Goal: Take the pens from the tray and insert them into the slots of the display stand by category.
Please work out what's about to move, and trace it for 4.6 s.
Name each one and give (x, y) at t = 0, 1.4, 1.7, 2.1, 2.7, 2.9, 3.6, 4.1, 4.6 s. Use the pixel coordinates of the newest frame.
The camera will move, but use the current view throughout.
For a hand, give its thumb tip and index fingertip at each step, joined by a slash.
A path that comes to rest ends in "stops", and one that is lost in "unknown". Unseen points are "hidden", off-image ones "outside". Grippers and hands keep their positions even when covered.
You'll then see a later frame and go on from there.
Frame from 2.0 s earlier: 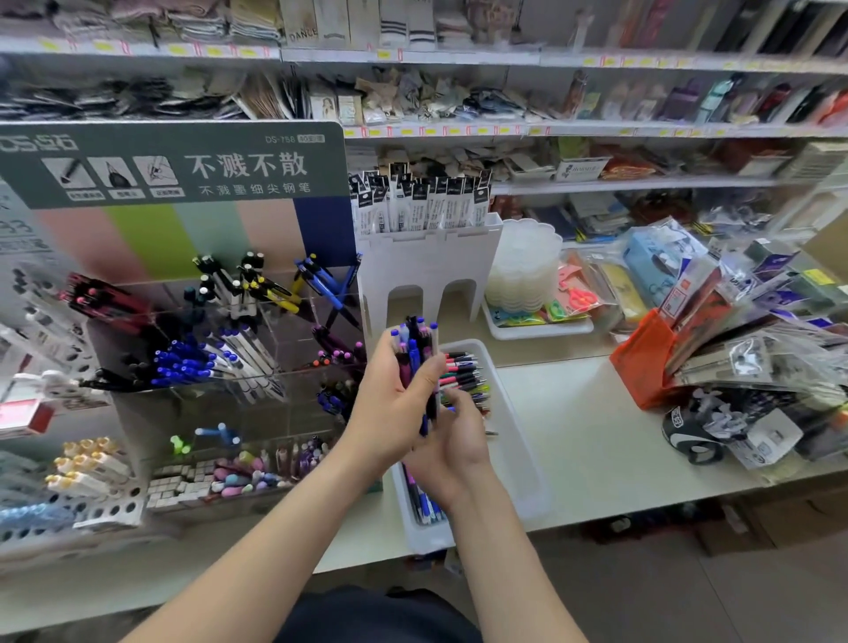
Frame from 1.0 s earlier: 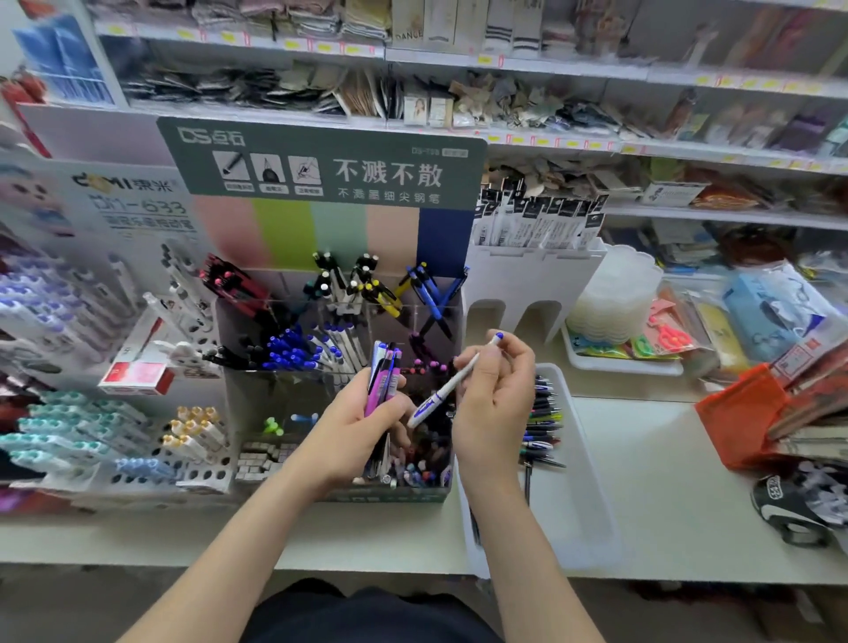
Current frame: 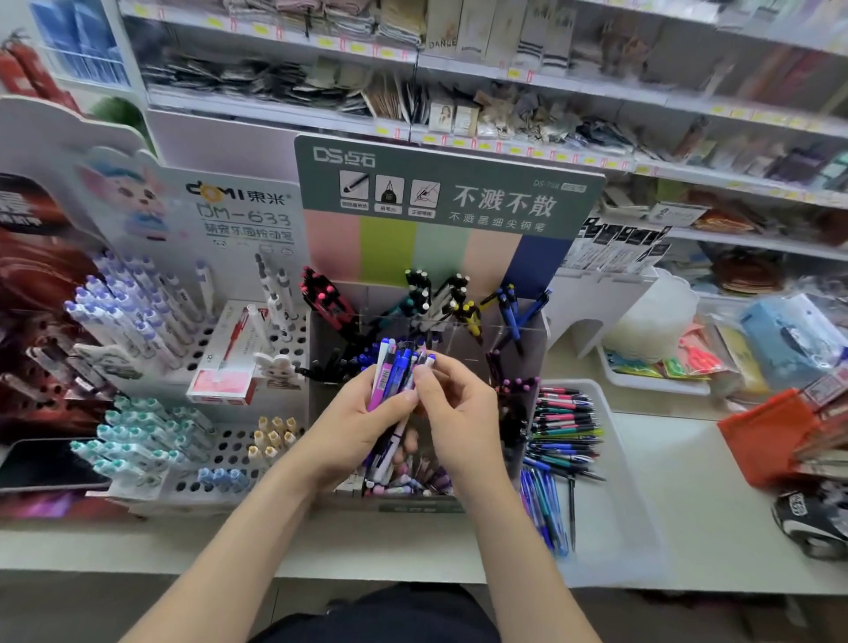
bunch of assorted pens: (391, 400) (388, 394) (394, 399) (373, 397) (386, 407) (398, 411) (384, 400) (379, 402) (366, 413)
white pen with blue tip: (401, 422) (409, 392) (428, 390) (455, 358) hidden hidden hidden hidden hidden
white pen with blue tip: (380, 369) (372, 372) (380, 382) (360, 379) (380, 397) (391, 399) (436, 379) hidden hidden
purple grip pen: hidden hidden (430, 402) (410, 397) (422, 422) (426, 432) (409, 415) (402, 424) (395, 433)
left hand: (414, 389)/(419, 384) (416, 404)/(411, 387) (422, 414)/(418, 394) (398, 402)/(397, 386) (420, 421)/(420, 392) (421, 434)/(422, 413) (401, 416)/(398, 377) (403, 415)/(406, 378) (381, 428)/(392, 398)
right hand: (423, 370)/(413, 363) (423, 364)/(413, 366) (448, 357)/(440, 357) (489, 331)/(482, 327) (401, 363)/(392, 361) (413, 364)/(406, 373) (457, 349)/(449, 337) (403, 365)/(396, 360) (524, 345)/(510, 343)

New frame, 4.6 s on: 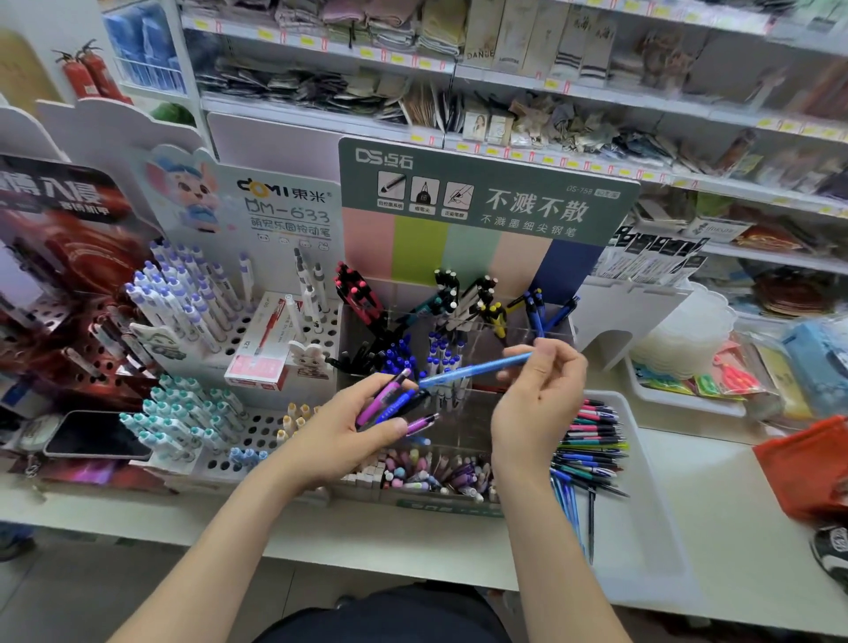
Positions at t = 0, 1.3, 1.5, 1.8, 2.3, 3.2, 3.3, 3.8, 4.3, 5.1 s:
bunch of assorted pens: (391, 404) (428, 389) (445, 379) (449, 378) (372, 366) (361, 364) (362, 363) (380, 356) (372, 358) (367, 357)
purple grip pen: (417, 426) (576, 352) (544, 383) hidden hidden hidden hidden hidden hidden hidden
clear blue pen: hidden hidden hidden (468, 385) (466, 354) (415, 353) (424, 349) hidden hidden hidden
clear blue pen: hidden hidden hidden hidden hidden (361, 362) (366, 359) (388, 353) (473, 340) (414, 358)
purple grip pen: hidden hidden hidden (440, 370) (367, 358) (354, 362) (357, 362) (373, 351) (374, 349) (372, 344)
left hand: (404, 420)/(416, 391) (442, 409)/(437, 399) (456, 404)/(452, 393) (459, 396)/(466, 385) (387, 378)/(387, 375) (378, 372)/(375, 378) (380, 370)/(380, 374) (380, 359)/(390, 365) (373, 365)/(385, 372) (374, 360)/(381, 352)
right hand: (550, 347)/(535, 344) (593, 353)/(605, 340) (541, 372)/(542, 362) (504, 371)/(495, 365) (507, 344)/(502, 333) (418, 344)/(412, 336) (420, 342)/(419, 334) (411, 337)/(404, 325) (528, 327)/(528, 326) (412, 358)/(416, 355)

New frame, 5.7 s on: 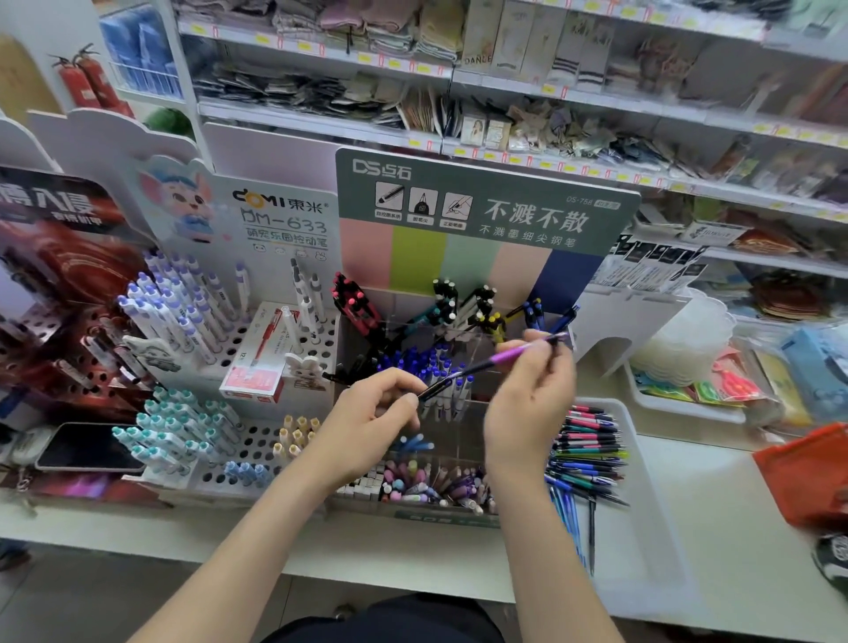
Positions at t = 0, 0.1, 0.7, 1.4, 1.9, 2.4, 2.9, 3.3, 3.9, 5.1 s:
purple grip pen: (519, 350) (551, 354) (523, 381) hidden hidden hidden hidden hidden hidden hidden
black pen: (431, 391) (428, 391) (458, 385) (363, 366) hidden hidden hidden hidden hidden hidden
bunch of mostly blue pens: (564, 518) (564, 518) (564, 518) (564, 518) (564, 518) (564, 518) (573, 513) (593, 513) (661, 522) (673, 464)
left hand: (410, 396)/(426, 391) (407, 401)/(431, 387) (437, 400)/(454, 385) (345, 390)/(350, 379) (397, 412)/(399, 408) (561, 530)/(566, 532) (546, 560)/(559, 550) (552, 558)/(554, 558) (581, 540)/(581, 542) (689, 465)/(653, 428)
right hand: (540, 346)/(522, 336) (581, 352)/(586, 334) (530, 384)/(528, 374) (374, 358)/(378, 349) (450, 405)/(427, 388) (595, 522)/(599, 522) (533, 540)/(583, 525) (579, 553)/(595, 530) (634, 543)/(630, 539) (635, 473)/(604, 454)

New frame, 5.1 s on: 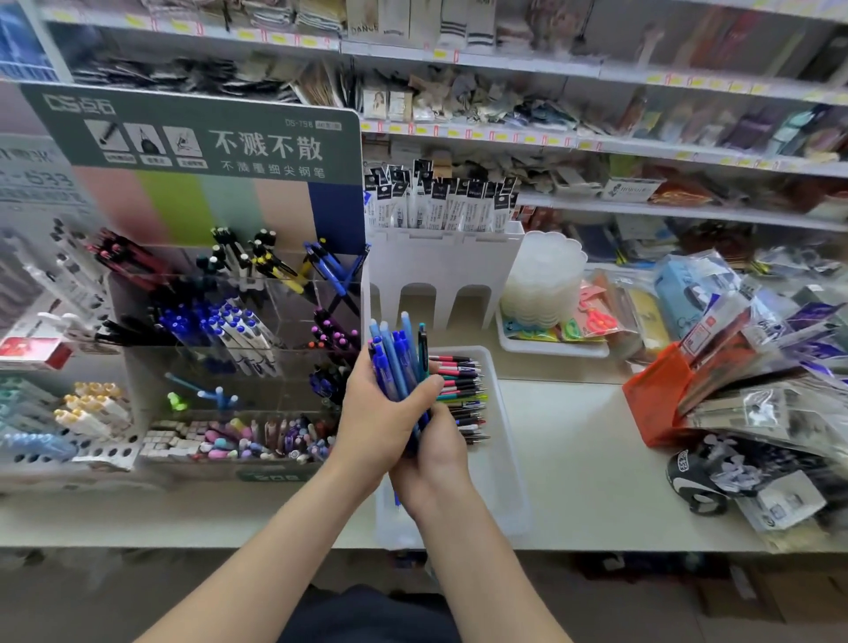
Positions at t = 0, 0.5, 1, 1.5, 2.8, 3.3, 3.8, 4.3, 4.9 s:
bunch of mostly blue pens: (398, 374) (307, 380) (179, 361) (114, 341) (97, 375) (103, 369) (99, 366) (122, 360) (113, 365)
teal grip pen: (423, 350) (348, 341) (265, 331) (163, 233) hidden hidden hidden hidden hidden
clear blue pen: hidden hidden hidden hidden hidden (167, 314) (196, 312) (193, 313) hidden
left hand: (440, 379)/(415, 349) (342, 385)/(337, 352) (205, 371)/(201, 351) (146, 333)/(146, 324) (141, 380)/(137, 368) (148, 369)/(147, 354) (141, 362)/(140, 345) (160, 351)/(156, 336) (147, 354)/(145, 350)
right hand: (417, 398)/(388, 383) (337, 354)/(336, 337) (298, 317)/(295, 300) (185, 231)/(184, 212) (194, 385)/(194, 379) (200, 274)/(200, 271) (189, 305)/(198, 298) (185, 315)/(197, 311) (222, 256)/(225, 254)

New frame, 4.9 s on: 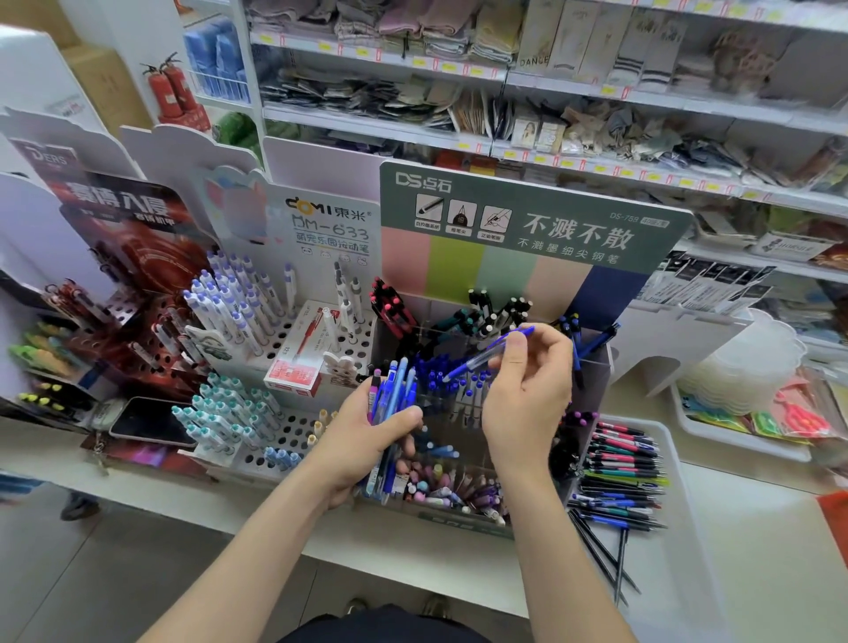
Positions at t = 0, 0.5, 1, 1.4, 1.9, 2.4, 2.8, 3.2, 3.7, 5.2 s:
bunch of mostly blue pens: (392, 418) (392, 411) (397, 405) (386, 411) (392, 412) (396, 407) (399, 400) (376, 405) (396, 425) (403, 448)
clear blue pen: (484, 355) (453, 366) hidden hidden hidden hidden hidden hidden hidden hidden
clear blue pen: hidden hidden hidden (475, 363) (450, 373) hidden hidden hidden hidden hidden
light blue pen: hidden hidden hidden (400, 398) (408, 395) (414, 390) (440, 409) (437, 414) hidden hidden
light blue pen: hidden hidden hidden hidden hidden hidden hidden hidden (411, 407) (481, 405)
left hand: (419, 411)/(409, 403) (416, 403)/(407, 388) (425, 397)/(416, 384) (410, 405)/(404, 388) (416, 405)/(409, 384) (422, 401)/(412, 378) (418, 393)/(423, 381) (399, 399)/(398, 394) (431, 420)/(424, 396) (420, 447)/(409, 447)
right hand: (520, 337)/(520, 334) (450, 371)/(452, 362) (438, 360)/(438, 360) (526, 335)/(520, 339) (457, 370)/(456, 354) (447, 355)/(442, 357) (477, 362)/(461, 361) (454, 400)/(450, 387) (423, 395)/(419, 390) (548, 391)/(535, 382)

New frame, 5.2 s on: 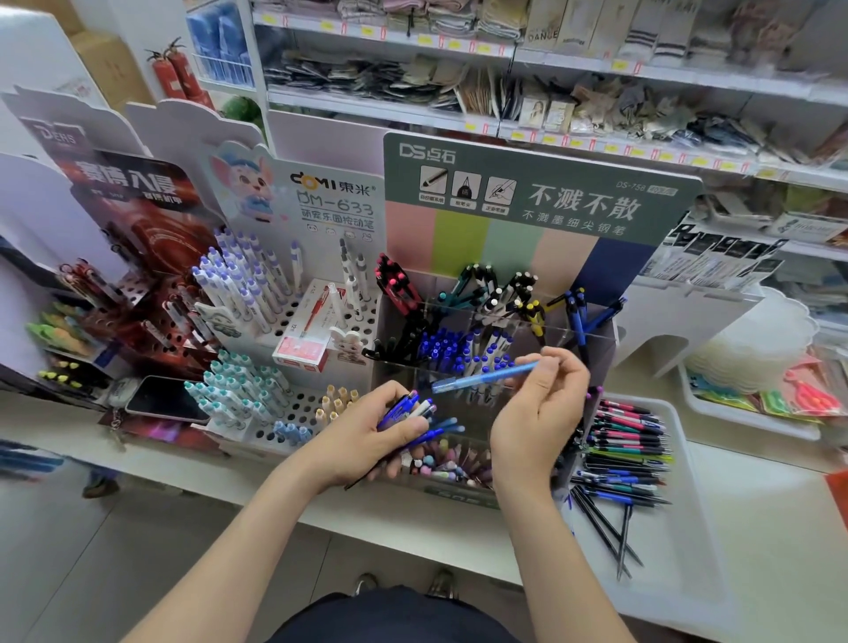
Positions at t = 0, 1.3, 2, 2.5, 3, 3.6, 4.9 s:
bunch of mostly blue pens: (408, 419) (434, 410) (432, 383) (388, 370) (393, 360) (391, 356) (485, 363)
white pen with blue tip: (419, 411) (556, 363) hidden hidden hidden hidden hidden
clear blue pen: hidden (450, 420) (448, 386) (468, 353) (443, 345) (436, 348) hidden
left hand: (425, 418)/(415, 419) (449, 398)/(442, 412) (444, 367)/(444, 381) (402, 359)/(408, 367) (408, 347)/(408, 368) (403, 342)/(411, 354) (480, 382)/(488, 375)
right hand: (552, 362)/(539, 354) (618, 355)/(607, 348) (476, 363)/(475, 358) (485, 343)/(484, 324) (459, 344)/(458, 327) (447, 348)/(445, 341) (581, 372)/(589, 356)

